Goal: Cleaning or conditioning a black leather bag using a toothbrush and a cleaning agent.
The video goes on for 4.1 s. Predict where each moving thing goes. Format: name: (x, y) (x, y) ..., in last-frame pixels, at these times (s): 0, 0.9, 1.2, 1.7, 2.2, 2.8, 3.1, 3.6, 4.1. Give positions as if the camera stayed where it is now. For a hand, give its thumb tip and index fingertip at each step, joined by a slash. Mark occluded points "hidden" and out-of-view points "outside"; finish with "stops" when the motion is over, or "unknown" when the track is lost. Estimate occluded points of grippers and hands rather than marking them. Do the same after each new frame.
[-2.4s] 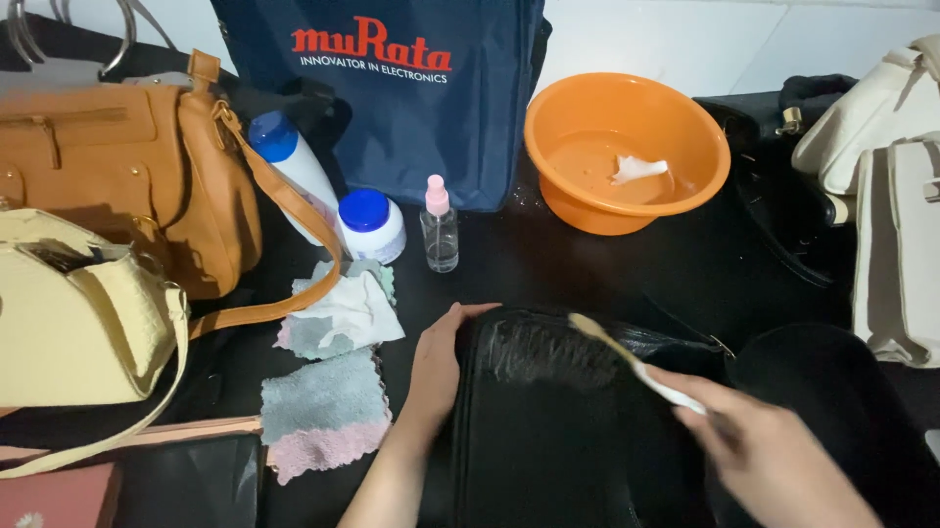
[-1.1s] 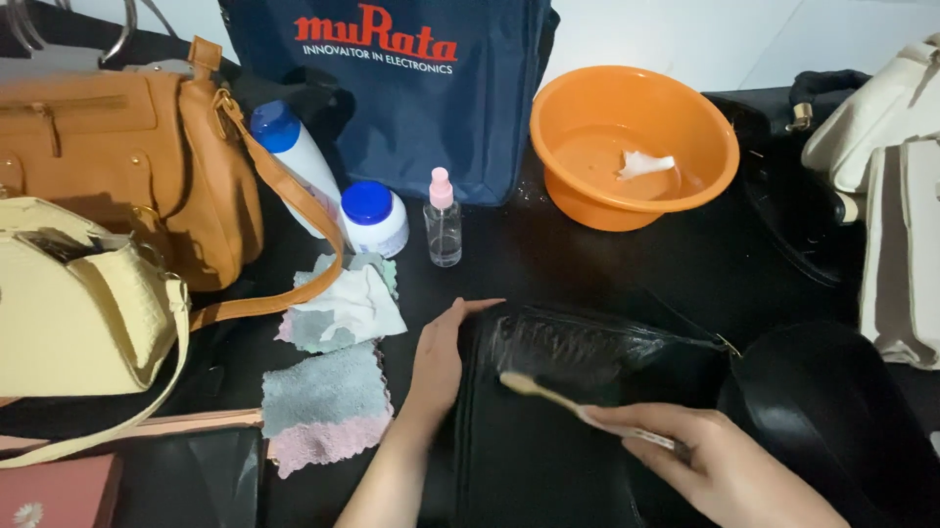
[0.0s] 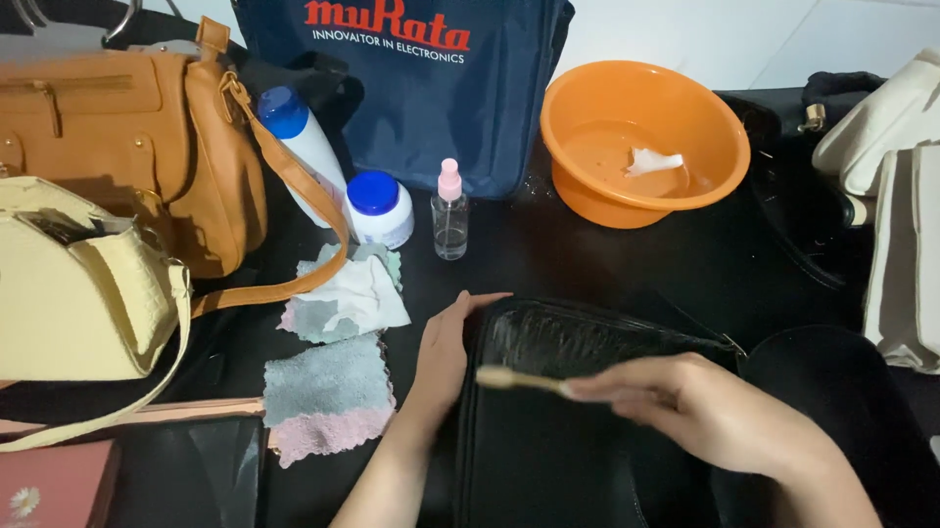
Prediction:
toothbrush with beige head and white handle: (562, 387) (581, 392) (578, 390) (567, 398) (577, 385) (600, 394) (603, 415) (617, 392) (621, 419)
right hand: (615, 409)/(561, 386) (625, 414)/(579, 388) (624, 415)/(574, 388) (610, 415)/(562, 398) (620, 405)/(577, 384) (644, 414)/(600, 394) (648, 430)/(606, 415) (659, 413)/(617, 392) (670, 434)/(624, 420)

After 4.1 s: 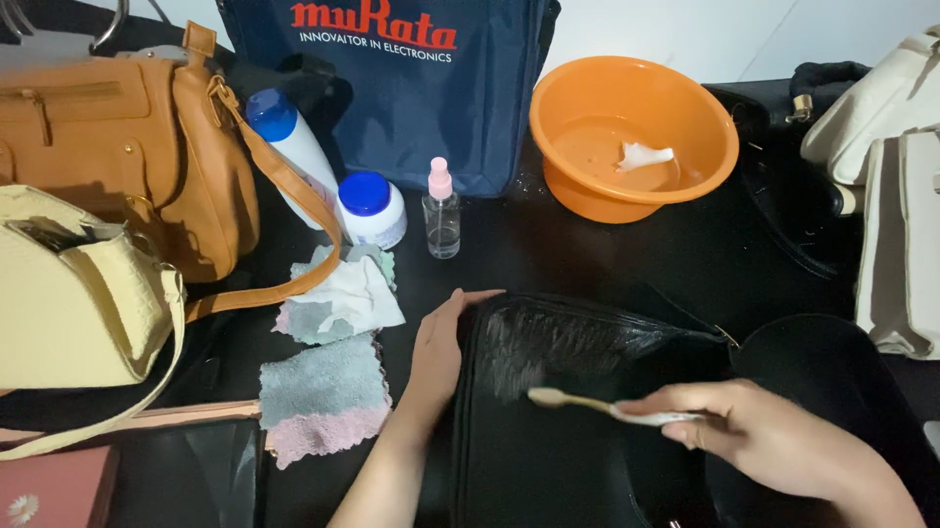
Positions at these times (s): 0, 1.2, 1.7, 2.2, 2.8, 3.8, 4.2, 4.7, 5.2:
toothbrush with beige head and white handle: (614, 411) (638, 410) (654, 406) (671, 401) (731, 220) (734, 41) (767, 128) (688, 412) (668, 416)
left hand: (454, 290)/(507, 295) (454, 289)/(509, 294) (457, 289)/(507, 294) (453, 290)/(508, 295) (440, 318)/(494, 331) (457, 287)/(511, 293) (460, 288)/(512, 293) stops
right hand: (663, 424)/(617, 411) (691, 430)/(642, 409) (712, 437)/(664, 405) (725, 421)/(683, 403) (765, 267)/(741, 229) (785, 99)/(741, 57) (800, 194)/(779, 141) (731, 444)/(694, 412) (711, 441)/(671, 415)

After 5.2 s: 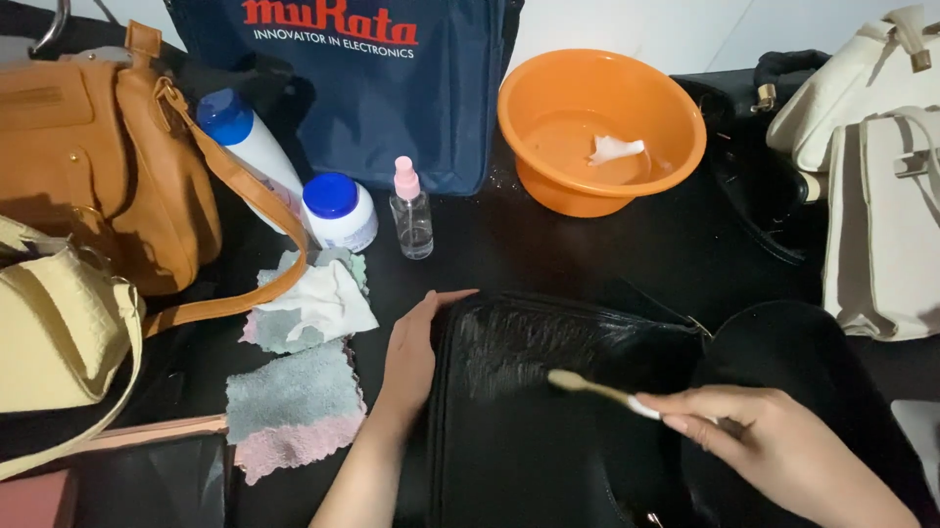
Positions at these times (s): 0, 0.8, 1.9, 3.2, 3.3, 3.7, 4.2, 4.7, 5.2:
toothbrush with beige head and white handle: (633, 402) (632, 393) (634, 408) (530, 399) (527, 386) (521, 380) (538, 394) (557, 426) (584, 394)
right hand: (673, 424)/(636, 400) (672, 426)/(637, 393) (680, 443)/(640, 402) (571, 420)/(528, 397) (566, 408)/(527, 385) (557, 402)/(517, 380) (574, 414)/(538, 389) (593, 443)/(553, 424) (624, 418)/(589, 395)

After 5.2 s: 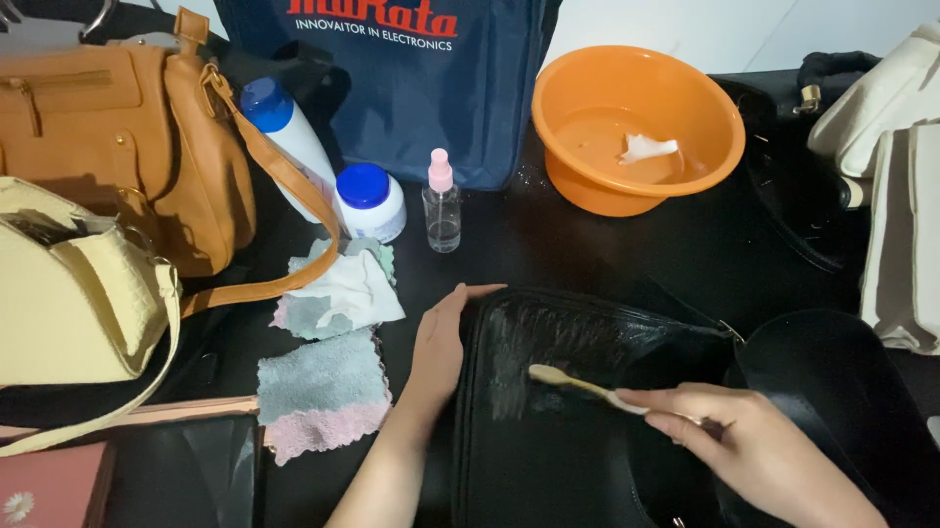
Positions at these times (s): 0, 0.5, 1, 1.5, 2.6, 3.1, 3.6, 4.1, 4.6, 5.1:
toothbrush with beige head and white handle: (613, 396) (653, 432) (683, 399) (701, 421) (687, 424) (671, 415) (642, 394) (602, 427) (570, 399) (556, 388)
right hand: (653, 422)/(617, 397) (702, 454)/(658, 433) (733, 430)/(693, 399) (757, 449)/(715, 415) (743, 449)/(694, 420) (724, 444)/(682, 406) (683, 425)/(647, 392) (645, 450)/(600, 423) (611, 424)/(567, 390) (600, 413)/(552, 385)

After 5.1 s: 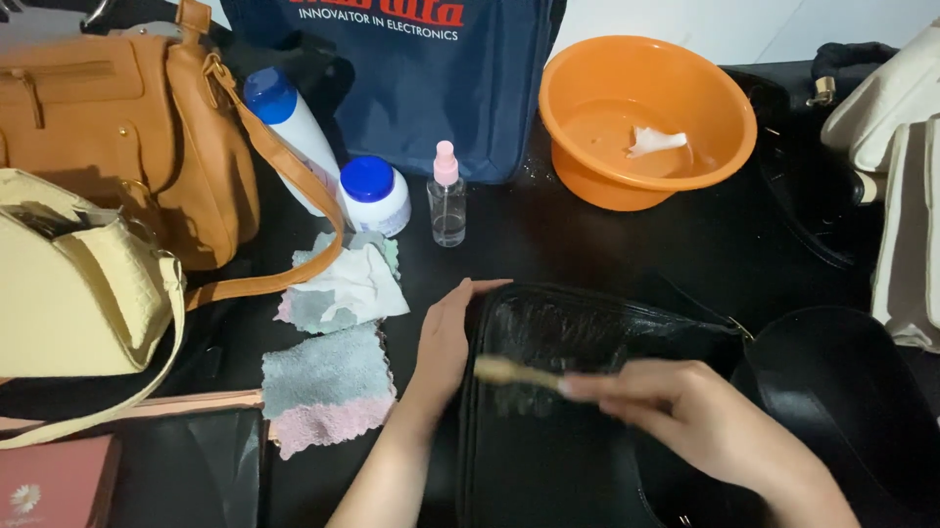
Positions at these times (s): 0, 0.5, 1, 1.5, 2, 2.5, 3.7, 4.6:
toothbrush with beige head and white handle: (562, 384) (565, 370) (568, 415) (576, 390) (566, 421) (564, 419) (566, 328) (599, 332)
right hand: (607, 410)/(559, 381) (612, 405)/(561, 366) (613, 438)/(566, 411) (622, 420)/(576, 379) (612, 442)/(556, 413) (619, 456)/(565, 414) (610, 363)/(572, 323) (634, 378)/(603, 325)

